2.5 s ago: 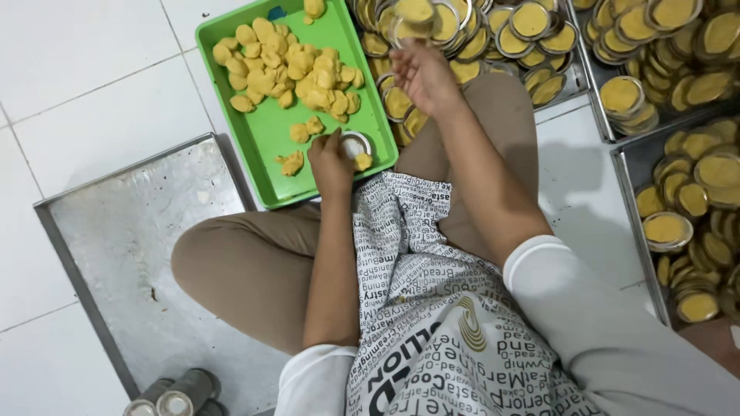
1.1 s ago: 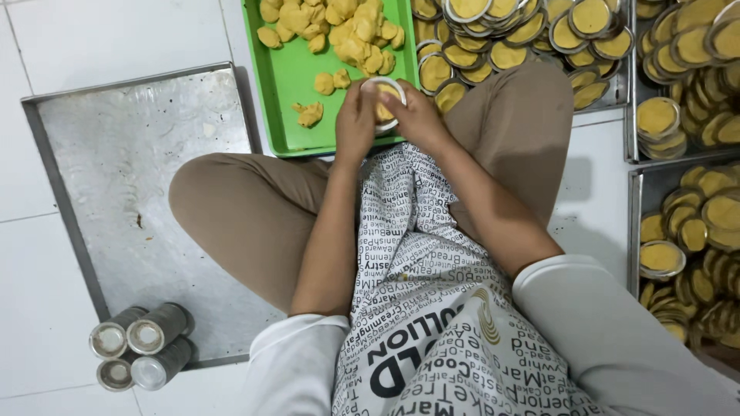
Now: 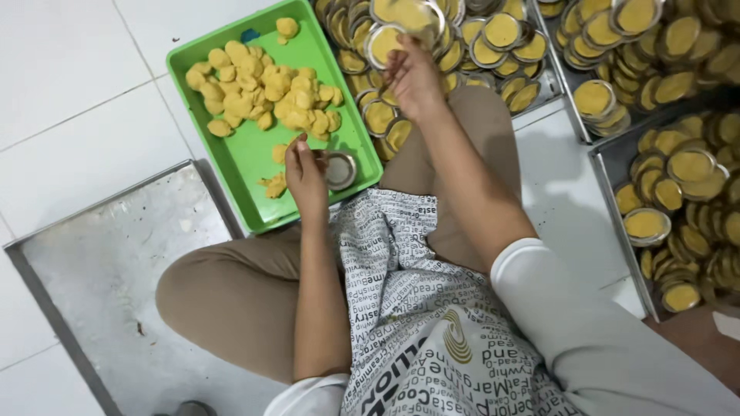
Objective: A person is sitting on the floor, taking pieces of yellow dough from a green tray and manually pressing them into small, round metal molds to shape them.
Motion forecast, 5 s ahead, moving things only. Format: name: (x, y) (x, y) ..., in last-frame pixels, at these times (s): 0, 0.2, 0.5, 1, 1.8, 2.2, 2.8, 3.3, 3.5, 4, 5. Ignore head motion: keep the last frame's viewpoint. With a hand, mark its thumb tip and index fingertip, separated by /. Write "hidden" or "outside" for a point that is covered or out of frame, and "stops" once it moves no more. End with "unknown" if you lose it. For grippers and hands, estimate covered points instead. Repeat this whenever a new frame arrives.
round metal mold: (338, 171) (338, 171) (338, 171) (338, 169) (315, 154) (317, 152) (300, 144) (311, 143) (312, 144) (332, 157) (382, 57)
round metal mold: hidden hidden hidden hidden (330, 174) (330, 174) (330, 174) (330, 174) hidden hidden (319, 158)
yellow dough lump: (306, 113) (306, 113) (306, 113) (303, 112) (327, 129) (331, 148) (314, 145) (312, 143) (313, 144) (335, 158) (382, 57)
yellow dough piece: hidden hidden hidden hidden hidden hidden hidden hidden hidden (337, 120) (327, 138)
left hand: (301, 145)/(305, 135) (284, 146)/(290, 138) (282, 151)/(289, 146) (315, 170)/(318, 150) (304, 157)/(303, 162) (324, 153)/(317, 151) (300, 148)/(298, 149) (300, 144)/(302, 136) (306, 145)/(299, 136) (319, 146)/(322, 135) (305, 153)/(305, 162)
right hand: (405, 38)/(399, 39) (355, 64)/(356, 63) (314, 106)/(313, 81) (314, 117)/(317, 102) (336, 124)/(333, 112) (331, 154)/(323, 142) (321, 150)/(329, 142) (311, 143)/(309, 141) (326, 147)/(313, 140) (325, 143)/(326, 152) (328, 144)/(329, 132)

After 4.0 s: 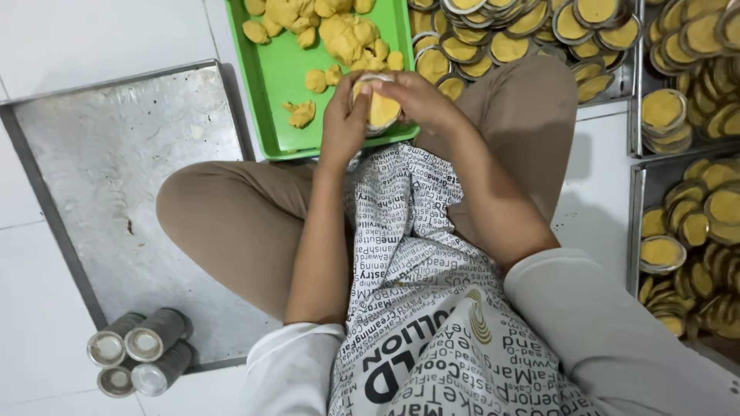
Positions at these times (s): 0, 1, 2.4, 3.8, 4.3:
round metal mold: (377, 103) outside outside hidden hidden
round metal mold: hidden (358, 101) (420, 15) outside outside
round metal mold: hidden (374, 118) (374, 118) (364, 98) (372, 91)
yellow dough lump: (379, 105) outside outside hidden hidden
yellow dough piece: (394, 61) (378, 79) (419, 15) outside outside
yellow dough piece: hidden hidden (380, 71) (390, 80) (371, 88)
left hand: (368, 87)/(372, 75) (344, 91)/(341, 102) (356, 83)/(349, 76) (346, 93)/(345, 98) (369, 88)/(363, 79)
right hand: (373, 85)/(370, 96) (375, 87)/(379, 74) (432, 14)/(425, 18) (389, 84)/(397, 72) (367, 82)/(372, 99)

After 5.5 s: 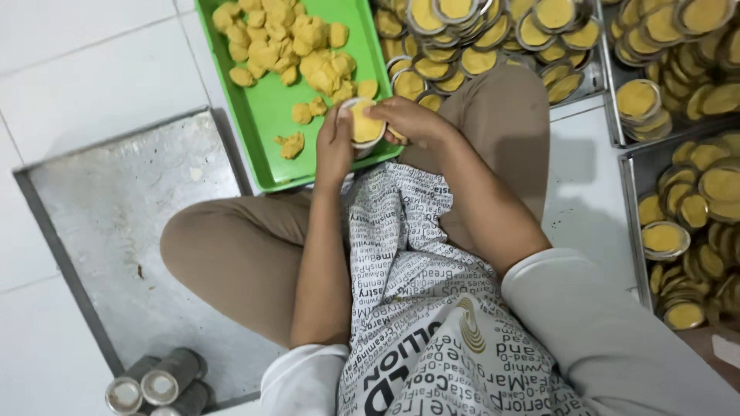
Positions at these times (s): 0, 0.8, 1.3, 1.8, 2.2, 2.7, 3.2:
round metal mold: (362, 122) (425, 14) (425, 14) (425, 14) (425, 14) (425, 14) hidden
round metal mold: (353, 143) (353, 143) (351, 138) (340, 113) (345, 121) (360, 116) outside
yellow dough piece: (364, 122) (425, 14) (425, 14) (425, 14) (425, 14) (425, 14) hidden
yellow dough piece: (368, 89) (374, 109) (366, 124) (349, 116) (354, 117) (361, 112) outside
left hand: (352, 108)/(352, 96) (333, 137)/(326, 131) (335, 133)/(329, 131) (335, 112)/(332, 118) (346, 107)/(341, 96) (372, 117)/(352, 103) (342, 135)/(341, 117)
right hand: (365, 110)/(373, 126) (380, 136)/(374, 125) (369, 114)/(369, 118) (349, 119)/(351, 108) (352, 113)/(350, 108) (372, 89)/(365, 109) (432, 16)/(423, 12)

